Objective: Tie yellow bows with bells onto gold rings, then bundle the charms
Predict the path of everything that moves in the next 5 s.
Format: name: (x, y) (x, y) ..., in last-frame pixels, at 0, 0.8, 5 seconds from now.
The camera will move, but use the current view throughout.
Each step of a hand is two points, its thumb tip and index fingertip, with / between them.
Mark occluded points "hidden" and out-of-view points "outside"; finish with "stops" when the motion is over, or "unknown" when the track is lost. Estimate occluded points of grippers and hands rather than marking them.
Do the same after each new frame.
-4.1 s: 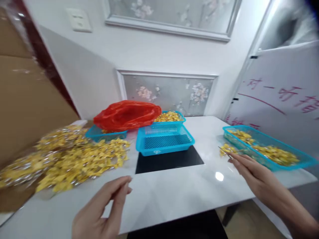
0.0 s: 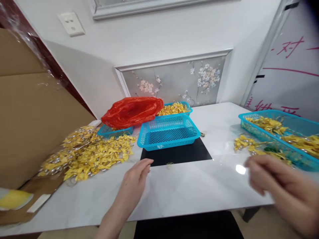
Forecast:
left hand: (149, 167)/(155, 162) (167, 160)/(167, 167) (68, 161)/(66, 167)

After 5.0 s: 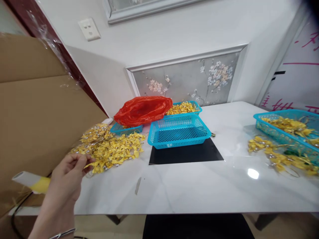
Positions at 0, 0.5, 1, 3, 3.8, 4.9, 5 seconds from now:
thin gold string: hidden hidden hidden (165, 221) (201, 220) (180, 187) (179, 184)
left hand: (88, 153)/(86, 158) (79, 160)/(76, 161) (213, 177)/(209, 151) (175, 191)/(170, 212) (138, 168)/(138, 189) (178, 185)/(177, 208) (179, 185)/(179, 204)

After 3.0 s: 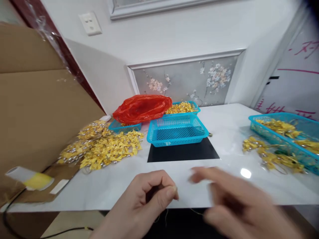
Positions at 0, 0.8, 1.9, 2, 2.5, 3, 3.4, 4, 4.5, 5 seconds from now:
thin gold string: (167, 211) (200, 210) (181, 181) (179, 178) (184, 182) (177, 185) (184, 194) (184, 195) (186, 194) (187, 197)
left hand: (176, 184)/(171, 204) (141, 161)/(141, 181) (179, 179)/(177, 200) (180, 179)/(179, 197) (178, 182)/(176, 200) (172, 181)/(174, 197) (175, 180)/(176, 198) (174, 182)/(175, 202) (182, 184)/(180, 198) (181, 185)/(177, 205)

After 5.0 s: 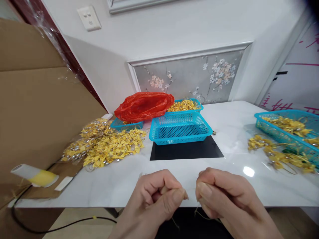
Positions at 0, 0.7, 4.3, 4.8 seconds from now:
thin gold string: (192, 197) (190, 183) hidden hidden
left hand: (185, 185)/(181, 206) (187, 183)/(194, 194) outside (119, 215)/(119, 210)

